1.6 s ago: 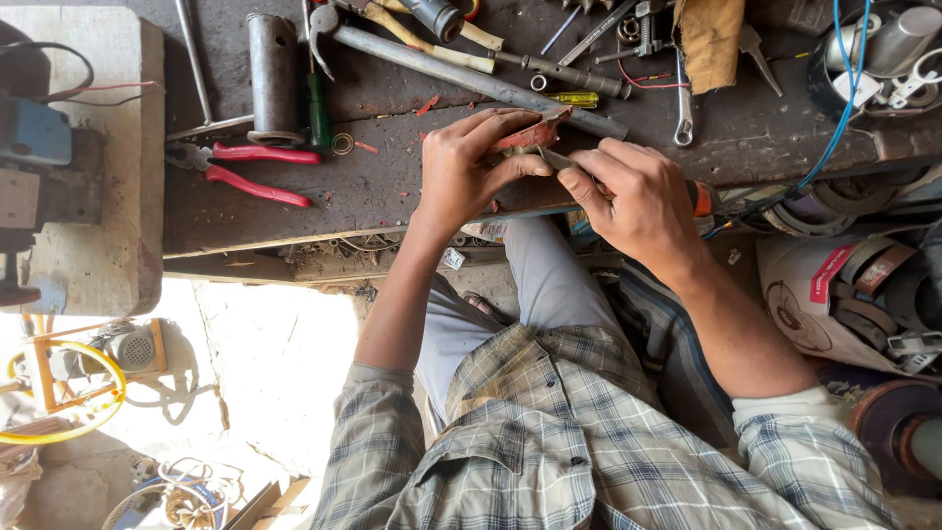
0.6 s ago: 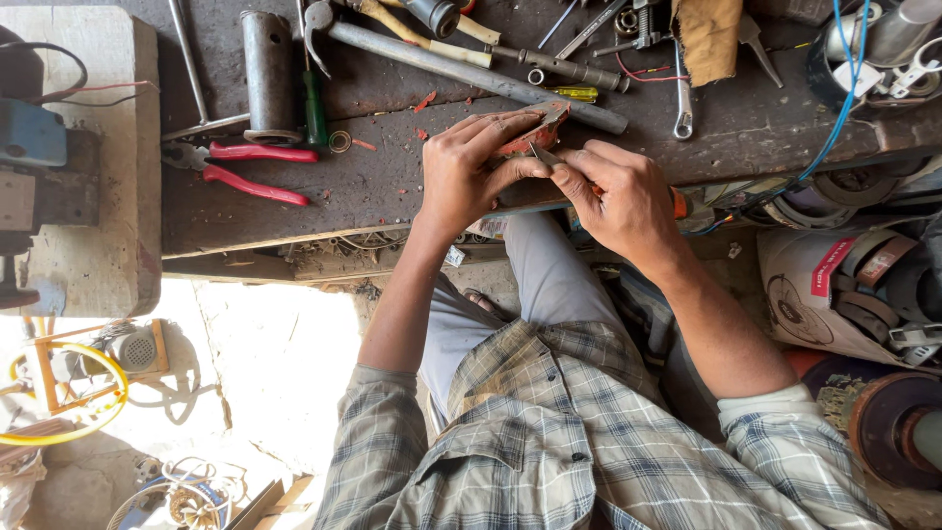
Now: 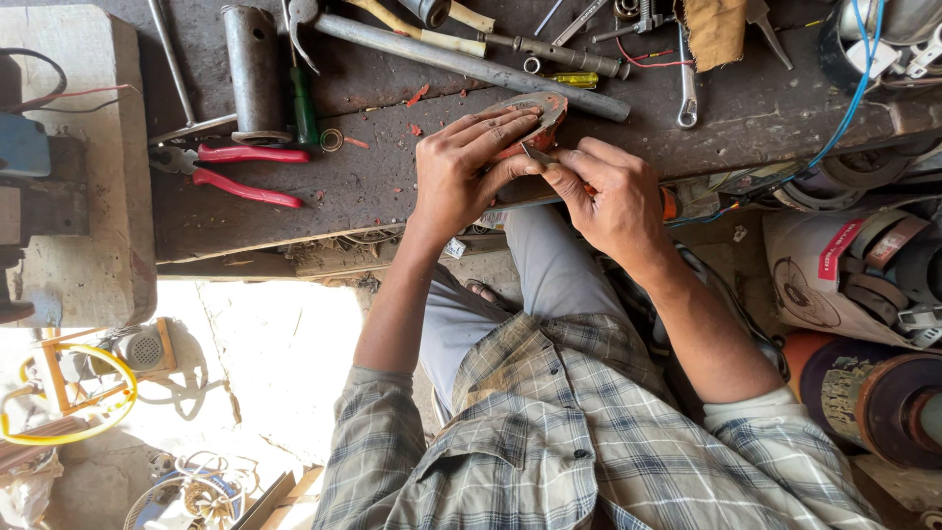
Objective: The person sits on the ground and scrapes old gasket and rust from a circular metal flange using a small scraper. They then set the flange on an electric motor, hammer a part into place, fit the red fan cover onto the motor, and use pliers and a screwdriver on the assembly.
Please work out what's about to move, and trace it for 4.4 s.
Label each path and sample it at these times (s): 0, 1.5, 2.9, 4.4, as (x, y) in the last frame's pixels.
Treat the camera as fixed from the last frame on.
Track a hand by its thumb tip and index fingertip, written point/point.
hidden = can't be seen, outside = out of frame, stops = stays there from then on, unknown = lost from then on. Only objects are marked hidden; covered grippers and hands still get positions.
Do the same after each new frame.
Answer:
circular metal flange: (520, 127) (487, 116) (439, 122) (430, 88)
orange-handled scraper knife: (592, 178) (574, 169) (503, 128) (592, 96)
left hand: (541, 166)/(533, 113) (507, 147)/(498, 120) (464, 150)/(441, 119) (401, 107)/(400, 85)
right hand: (541, 164)/(552, 155) (512, 155)/(521, 139) (459, 122)/(452, 109) (571, 104)/(601, 37)

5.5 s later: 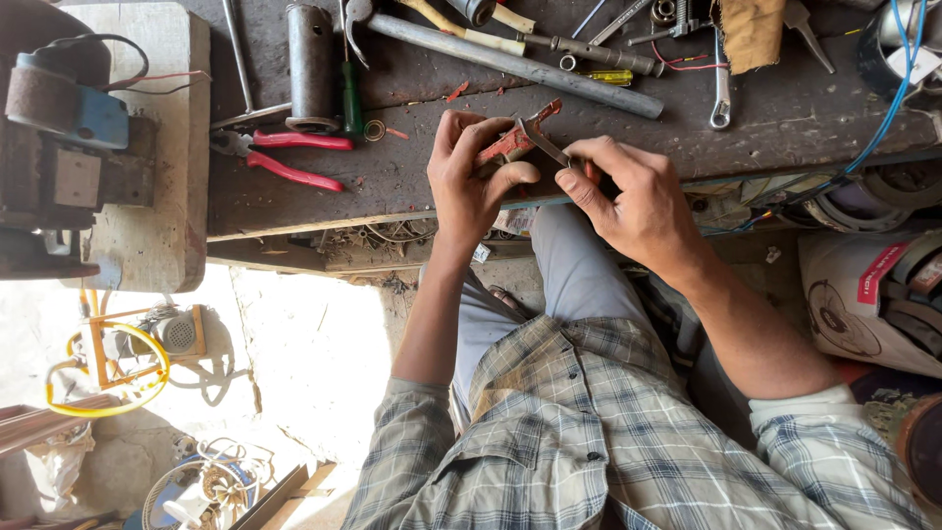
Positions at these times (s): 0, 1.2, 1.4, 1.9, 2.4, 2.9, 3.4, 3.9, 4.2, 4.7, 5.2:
circular metal flange: (515, 138) (530, 116) (512, 110) (505, 129) (498, 134) (487, 124) (485, 126) (487, 139) (478, 126) (484, 126) (486, 114)
orange-handled scraper knife: (586, 171) (627, 133) (608, 123) (560, 182) (563, 172) (544, 169) (544, 172) (575, 119) (539, 146) (536, 132) (535, 154)
left hand: (544, 172)/(505, 118) (559, 161)/(532, 124) (524, 140)/(502, 108) (521, 173)/(497, 122) (520, 183)/(495, 134) (501, 178)/(479, 131) (500, 172)/(476, 141) (500, 177)/(477, 148) (494, 175)/(467, 132) (504, 184)/(477, 136) (510, 175)/(478, 131)
right hand: (558, 174)/(569, 151) (596, 101)/(600, 94) (584, 115)/(583, 109) (519, 176)/(536, 162) (518, 179)/(541, 163) (503, 176)/(522, 166) (495, 173)/(515, 156) (549, 111)/(563, 107) (529, 137)/(529, 150) (516, 116)/(536, 148) (508, 153)/(524, 182)

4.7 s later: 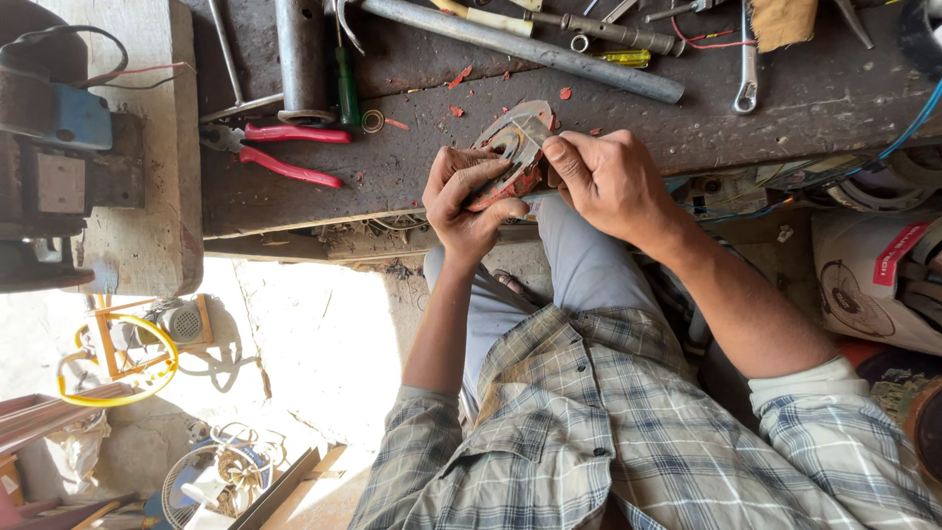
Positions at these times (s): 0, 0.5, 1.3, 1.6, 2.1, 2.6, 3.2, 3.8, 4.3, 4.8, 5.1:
circular metal flange: (509, 150) (512, 138) (499, 145) (488, 144) (498, 145) (510, 145) (524, 167) (560, 194) (555, 190) (536, 180) (541, 180)
orange-handled scraper knife: (567, 158) (564, 179) (570, 142) (554, 152) (566, 160) (579, 154) (640, 177) (604, 312) (690, 245) (623, 230) (616, 228)
left hand: (532, 214)/(500, 159) (538, 204)/(502, 155) (472, 192)/(483, 148) (465, 193)/(479, 146) (471, 186)/(484, 146) (486, 179)/(493, 146) (560, 227)/(532, 171) (604, 245)/(584, 179) (603, 241)/(565, 165) (581, 240)/(556, 115) (577, 232)/(549, 108)
right hand: (546, 143)/(564, 172) (536, 182)/(551, 206) (544, 96)/(563, 126) (531, 115)/(547, 156) (539, 120)/(559, 159) (546, 122)/(570, 158) (636, 168)/(612, 166) (617, 318)/(593, 302) (680, 254)/(674, 219) (614, 236)/(611, 198) (606, 236)/(611, 198)

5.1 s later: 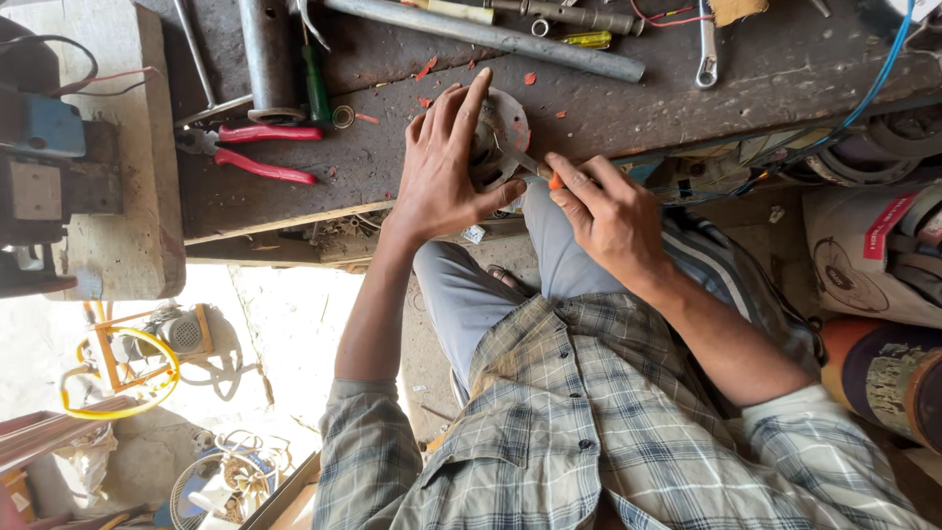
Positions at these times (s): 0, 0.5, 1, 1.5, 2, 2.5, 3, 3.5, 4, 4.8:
circular metal flange: (481, 140) (478, 154) (457, 165) (444, 166) (452, 188) (460, 165) (461, 147) (462, 149) (457, 153) (459, 96)
orange-handled scraper knife: (559, 184) (547, 193) (530, 196) (516, 204) (561, 172) (528, 176) (522, 167) (536, 177) (543, 157) (520, 109)
left hand: (522, 190)/(480, 67) (521, 199)/(496, 143) (485, 197)/(470, 151) (472, 190)/(451, 151) (487, 219)/(477, 185) (497, 218)/(486, 172) (495, 202)/(486, 156) (502, 205)/(488, 152) (484, 206)/(478, 159) (500, 141)/(483, 92)
right hand: (550, 193)/(552, 155) (535, 204)/(545, 161) (518, 208)/(520, 163) (506, 210)/(502, 168) (581, 176)/(556, 158) (528, 167)/(529, 184) (517, 160)/(522, 172) (528, 166)/(528, 178) (527, 148)/(539, 158) (513, 103)/(522, 121)

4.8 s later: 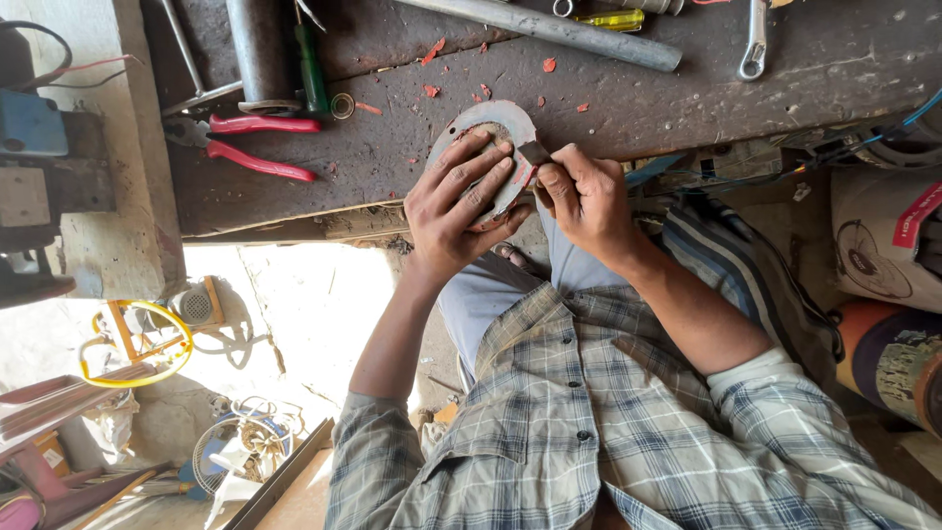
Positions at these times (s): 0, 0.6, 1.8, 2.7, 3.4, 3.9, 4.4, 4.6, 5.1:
circular metal flange: (483, 159) (484, 161) (473, 197) (475, 205) (461, 207) (476, 198) (457, 209) (460, 210) (466, 207)
orange-handled scraper knife: (548, 168) (550, 171) (570, 219) (567, 222) (609, 158) (564, 231) (582, 253) (577, 265) (580, 279)
left hand: (526, 204)/(509, 160) (524, 203)/(506, 162) (521, 235)/(502, 198) (523, 239)/(505, 205) (505, 243)/(481, 204) (458, 267)/(437, 204) (443, 268)/(421, 247) (445, 269)/(426, 248) (460, 273)/(456, 262)
right hand: (541, 165)/(549, 177) (543, 165)/(551, 179) (524, 226)/(529, 183) (528, 219)/(544, 212) (555, 156)/(575, 114) (510, 245)/(523, 192) (535, 219)/(543, 201) (533, 235)/(538, 213) (546, 242)/(549, 247)

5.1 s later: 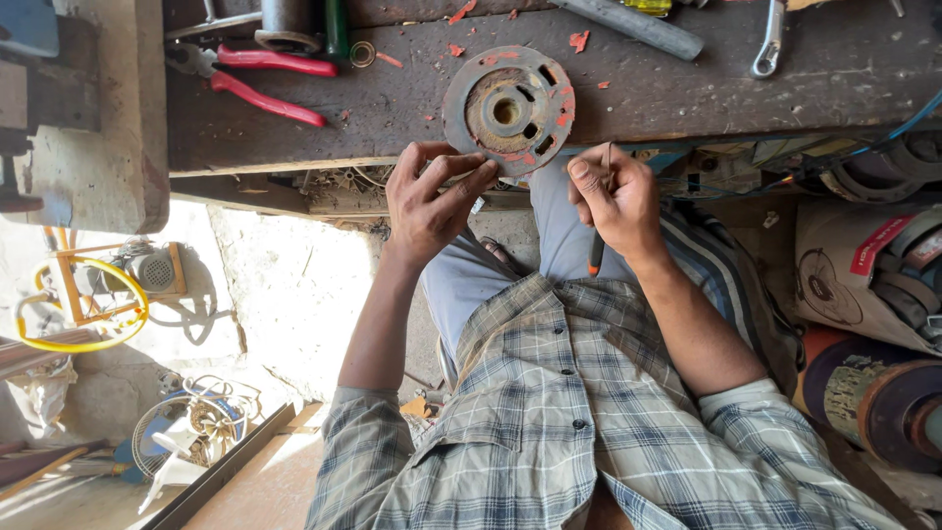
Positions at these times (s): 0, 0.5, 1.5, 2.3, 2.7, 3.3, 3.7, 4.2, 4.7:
circular metal flange: (509, 110) (522, 114) (531, 127) (532, 136) (529, 114) (503, 111) (508, 109) (533, 120) (533, 124)
orange-handled scraper knife: (602, 209) (565, 268) (584, 255) (632, 235) (689, 146) (686, 108) (707, 98) (738, 132) (734, 141)
left hand: (491, 184)/(493, 165) (564, 179)/(549, 78) (582, 84)/(563, 63) (578, 67)/(531, 66) (580, 178)/(539, 70) (553, 183)/(513, 67) (552, 185)/(538, 113) (533, 172)/(538, 157) (534, 162)/(527, 150)
right hand: (575, 168)/(573, 179) (564, 276)/(548, 261) (578, 266)/(570, 250) (622, 241)/(621, 232) (657, 156)/(632, 137) (630, 127)/(591, 117) (675, 95)/(646, 72) (710, 114)/(705, 84) (700, 111)/(698, 82)

